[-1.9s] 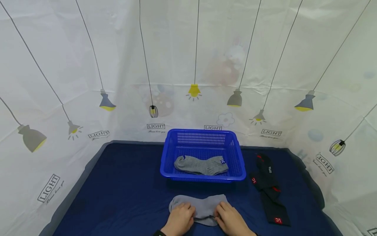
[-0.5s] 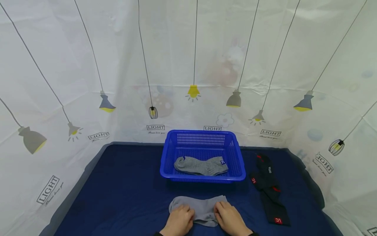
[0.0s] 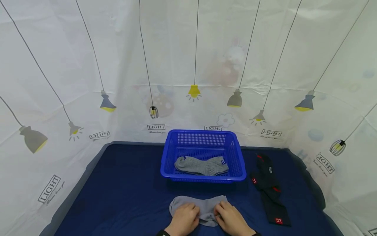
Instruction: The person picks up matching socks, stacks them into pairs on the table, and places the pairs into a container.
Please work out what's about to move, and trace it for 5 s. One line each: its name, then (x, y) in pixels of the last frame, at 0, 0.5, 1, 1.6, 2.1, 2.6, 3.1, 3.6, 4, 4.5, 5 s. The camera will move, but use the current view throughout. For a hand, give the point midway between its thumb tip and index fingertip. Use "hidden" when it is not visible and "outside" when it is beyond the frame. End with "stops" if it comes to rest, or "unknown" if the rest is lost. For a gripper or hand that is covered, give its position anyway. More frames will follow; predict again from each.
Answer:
left hand: (197, 212) (198, 212) (197, 217) (179, 203) (177, 203) stops
right hand: (215, 212) (215, 212) (215, 217) (223, 204) (225, 205) (227, 205) (227, 202) (221, 201) stops

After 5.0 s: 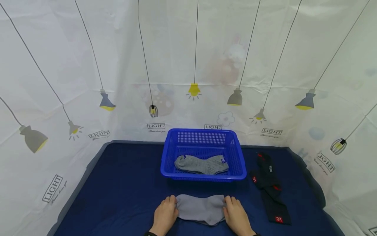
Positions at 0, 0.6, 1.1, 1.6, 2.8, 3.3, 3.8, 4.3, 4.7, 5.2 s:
pair of light gray socks: (200, 209) (202, 199) (202, 188) (202, 176) (203, 156) (203, 156) (203, 159) (203, 161) stops
left hand: (176, 202) (175, 193) (176, 182) (177, 170) (181, 151) (184, 147) (186, 146) (188, 148) (186, 149) (183, 153)
right hand: (222, 201) (227, 194) (228, 183) (228, 171) (224, 150) (221, 148) (218, 150) (217, 150) (219, 153) (222, 155)

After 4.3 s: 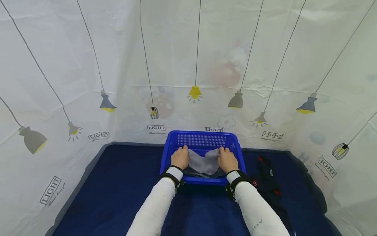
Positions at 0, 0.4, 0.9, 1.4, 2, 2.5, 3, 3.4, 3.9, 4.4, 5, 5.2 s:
black sock with red marks: (278, 207) (278, 207) (278, 207) (278, 207) (278, 207) (278, 207) (278, 207) (278, 207) (278, 207) (278, 207) (269, 203) (269, 205)
left hand: (188, 150) (186, 151) (183, 155) (183, 158) (187, 167) (185, 180) (184, 198) (183, 203) stops
right hand: (218, 153) (219, 156) (222, 158) (221, 159) (218, 166) (216, 182) (218, 197) (230, 195) (252, 194) (264, 197) (265, 196) (266, 195)

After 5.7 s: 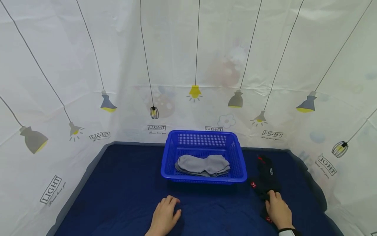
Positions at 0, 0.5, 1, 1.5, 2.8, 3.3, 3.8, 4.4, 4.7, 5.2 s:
black sock with red marks: (265, 203) (257, 204) (244, 205) (228, 203) (202, 199) (202, 199) (206, 202) stops
right hand: (264, 195) (254, 197) (243, 197) (227, 196) (203, 194) (203, 195) (208, 199) (209, 213) stops

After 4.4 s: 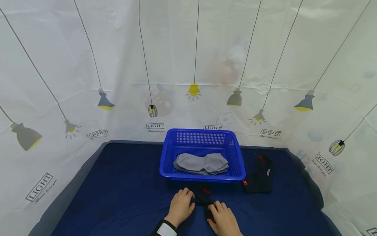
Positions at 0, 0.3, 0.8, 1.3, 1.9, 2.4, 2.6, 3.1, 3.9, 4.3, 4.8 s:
left hand: (194, 196) (197, 197) (197, 196) (195, 196) (191, 200) (192, 197) (196, 192) (199, 193) (188, 191) (188, 194) (189, 189)
right hand: (208, 211) (207, 212) (208, 212) (211, 204) (214, 201) (213, 206) (213, 206) (213, 207) (220, 197) (222, 200) (218, 206)

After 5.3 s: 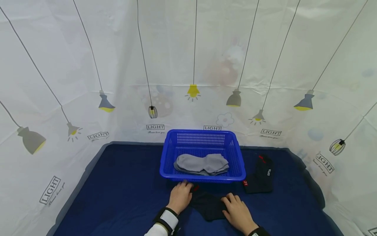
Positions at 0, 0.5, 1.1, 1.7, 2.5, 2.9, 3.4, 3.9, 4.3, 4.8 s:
left hand: (192, 186) (192, 187) (184, 192) (181, 198) (179, 194) (179, 194) (177, 196) stops
right hand: (221, 202) (221, 202) (222, 200) (222, 198) (224, 199) (225, 200) (226, 199) (226, 196) (226, 195) (228, 193)

